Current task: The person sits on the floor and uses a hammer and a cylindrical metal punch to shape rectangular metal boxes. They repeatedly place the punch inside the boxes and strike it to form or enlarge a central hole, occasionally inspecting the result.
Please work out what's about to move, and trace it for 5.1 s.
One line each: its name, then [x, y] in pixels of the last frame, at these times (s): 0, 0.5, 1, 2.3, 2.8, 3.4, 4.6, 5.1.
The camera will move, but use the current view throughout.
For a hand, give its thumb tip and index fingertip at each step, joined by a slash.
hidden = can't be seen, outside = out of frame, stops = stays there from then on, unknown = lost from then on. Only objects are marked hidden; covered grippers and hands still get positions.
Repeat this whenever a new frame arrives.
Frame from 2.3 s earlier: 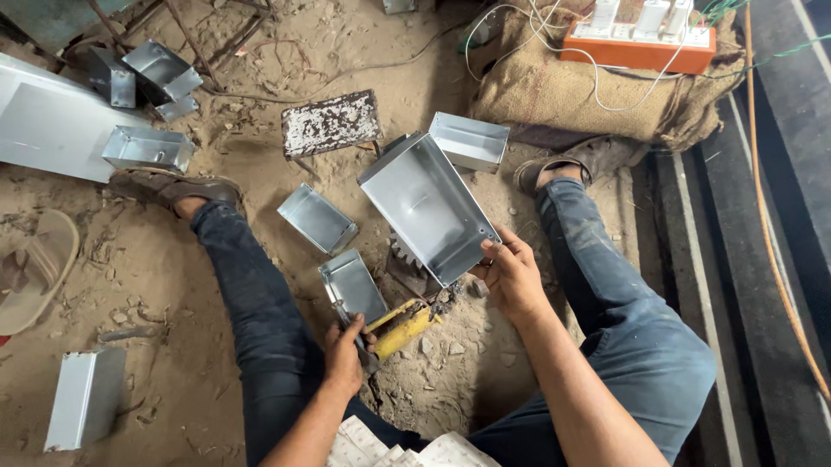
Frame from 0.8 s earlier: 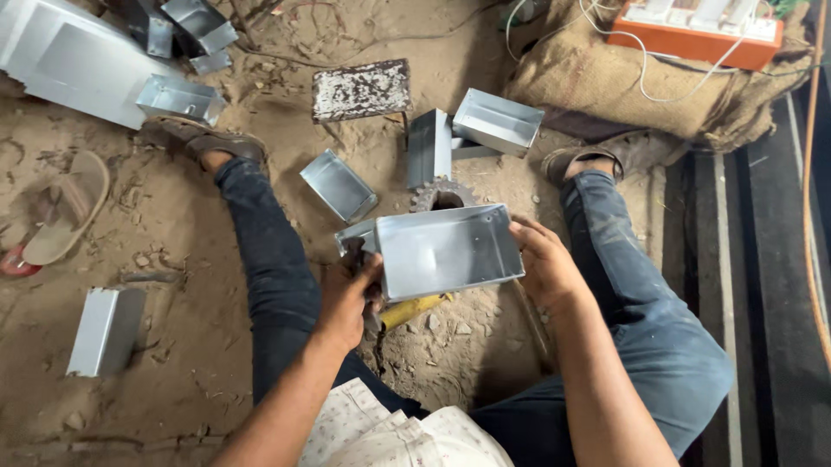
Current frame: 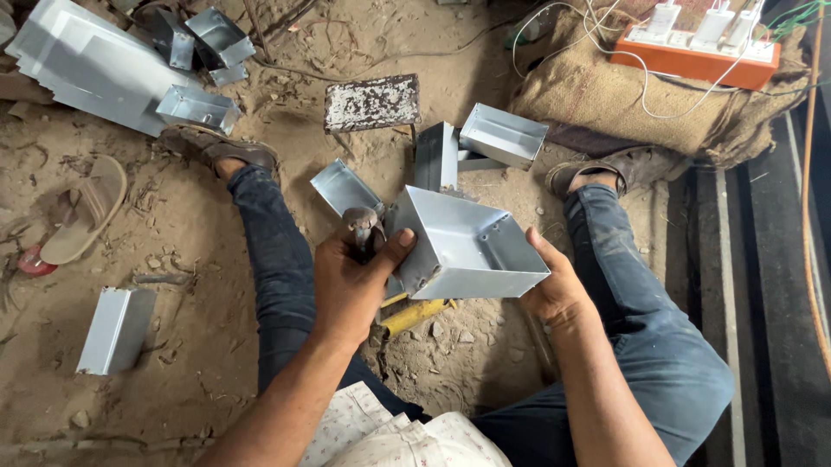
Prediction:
open rectangular galvanized metal box: [467, 246] [462, 254] [458, 256] [452, 206] [452, 207] stops
cylindrical steel punch: [362, 236] [356, 286] [362, 306] [366, 235] [430, 178] [446, 189] stops
hammer with wooden handle: [536, 333] [536, 333] [536, 333] [536, 333] [536, 333] [536, 333] [523, 293] [544, 247]
left hand: [404, 238]/[391, 249] [378, 247]/[372, 263] [372, 263]/[372, 276] [386, 239]/[385, 224] [443, 180]/[432, 173] [461, 192]/[443, 184] [461, 194]/[449, 177] [462, 192]/[451, 178]
right hand: [535, 229]/[501, 233] [535, 230]/[523, 221] [521, 232]/[529, 219] [495, 230]/[504, 233] [478, 246]/[482, 254] [556, 245]/[557, 252] [521, 306]/[537, 308] [530, 259]/[529, 271]

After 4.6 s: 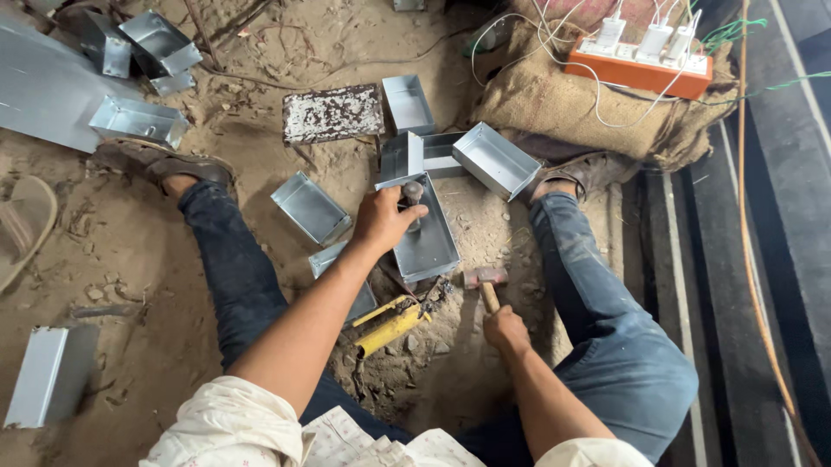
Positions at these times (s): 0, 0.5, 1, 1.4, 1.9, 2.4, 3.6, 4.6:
hammer with wooden handle: [492, 304] [515, 263] [527, 256] [528, 258] [607, 225] [396, 229] [516, 273] [543, 174]
right hand: [489, 313]/[504, 315] [497, 269]/[497, 281] [504, 259]/[503, 271] [513, 251]/[509, 272] [695, 139]/[647, 147] [481, 243]/[488, 270] [515, 280]/[510, 304] [485, 197]/[495, 218]

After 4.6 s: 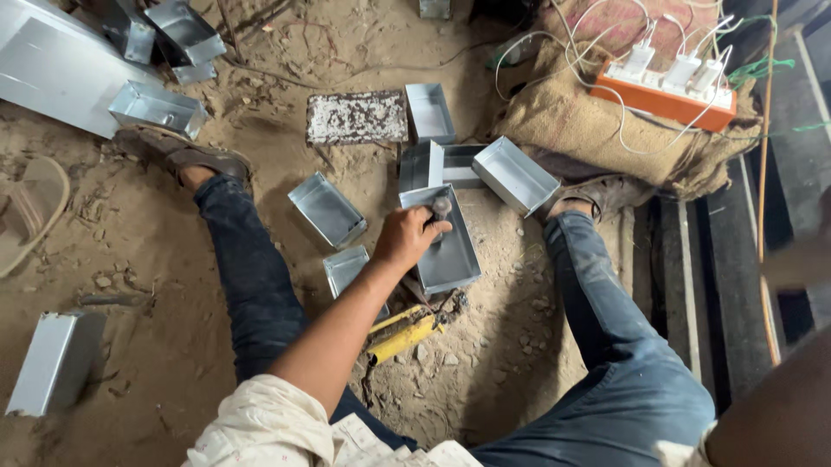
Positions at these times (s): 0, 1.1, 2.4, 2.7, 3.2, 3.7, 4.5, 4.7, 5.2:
open rectangular galvanized metal box: [443, 240] [443, 240] [443, 240] [443, 240] [443, 240] [443, 240] [443, 240] [434, 244] [478, 263]
cylindrical steel punch: [439, 221] [440, 226] [439, 229] [443, 229] [367, 244] [398, 371] [461, 388] stops
hammer with wooden handle: [799, 266] [712, 291] [592, 173] [515, 259] [523, 292] [505, 318] [518, 353] stops
left hand: [451, 228]/[436, 219] [452, 232]/[437, 224] [451, 233]/[432, 229] [452, 230]/[435, 225] [358, 230]/[359, 227] [392, 352]/[395, 358] [404, 238]/[386, 244] [403, 238]/[394, 246] [433, 253]/[427, 256]
right hand: [512, 218]/[518, 240] [689, 209]/[648, 230] [558, 241]/[563, 240] [509, 254]/[507, 285] [515, 299]/[516, 323] [502, 330]/[513, 326] [499, 283]/[500, 276] [502, 281]/[502, 276] [492, 289]/[486, 271]

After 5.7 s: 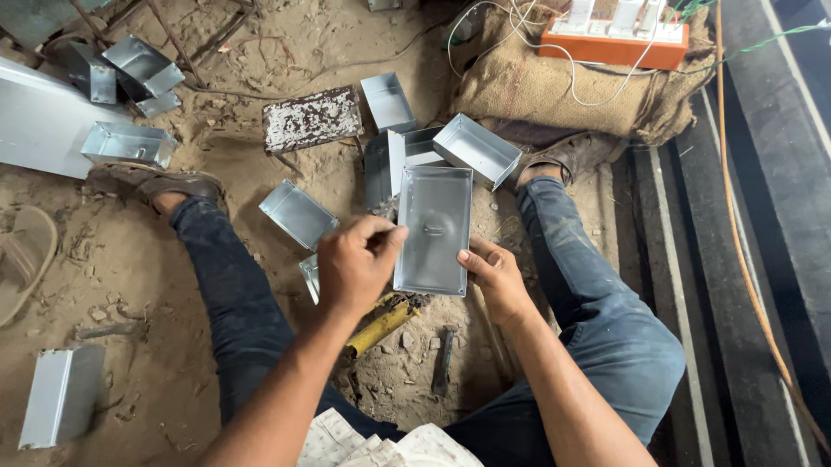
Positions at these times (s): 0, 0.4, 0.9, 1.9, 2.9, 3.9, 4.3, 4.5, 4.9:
open rectangular galvanized metal box: [432, 230] [423, 227] [402, 243] [412, 312] [377, 279] [108, 110] stops
left hand: [408, 232]/[397, 236] [444, 244]/[442, 237] [350, 240]/[361, 233] [412, 318]/[409, 298] [364, 289]/[365, 282] [301, 299]/[301, 289] [283, 311]/[280, 301] [287, 314]/[283, 307] [291, 312]/[286, 310]
right hand: [462, 255]/[454, 240] [442, 272]/[453, 243] [524, 238]/[513, 227] [503, 252]/[494, 244] [478, 255]/[474, 248] [470, 254]/[469, 249] [463, 259]/[463, 255] [459, 260]/[458, 259] [450, 263]/[454, 259]

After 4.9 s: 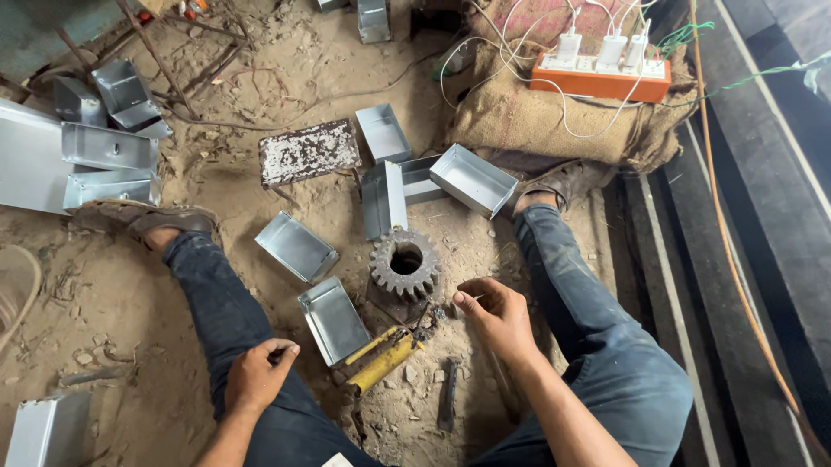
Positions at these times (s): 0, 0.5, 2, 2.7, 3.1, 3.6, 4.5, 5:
left hand: [296, 348]/[290, 346] [300, 343]/[295, 343] [306, 347]/[297, 345] [306, 348]/[300, 345] [305, 344]/[299, 339] [329, 326]/[327, 319] [342, 335]/[341, 329] [342, 335]/[341, 331]

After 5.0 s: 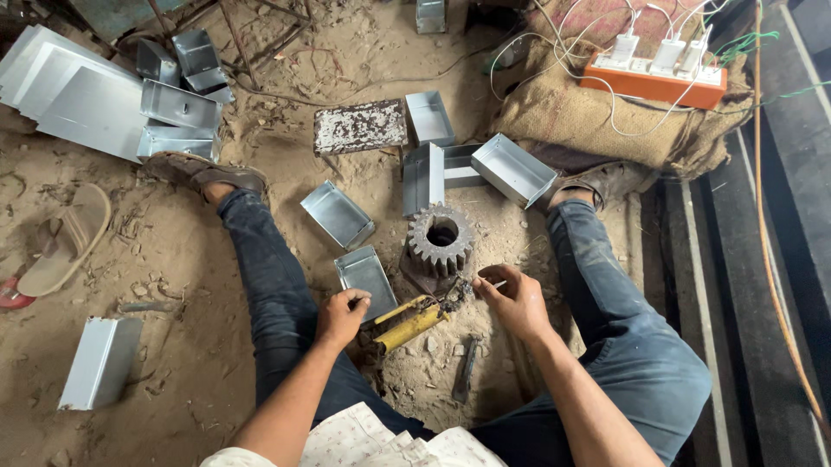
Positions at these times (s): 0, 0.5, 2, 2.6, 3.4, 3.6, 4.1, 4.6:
left hand: [368, 300]/[367, 296] [368, 300]/[368, 296] [369, 301]/[369, 296] [370, 301]/[369, 297] [370, 303]/[369, 298] [370, 303]/[369, 298] [359, 284]/[340, 265] [350, 301]/[344, 301]

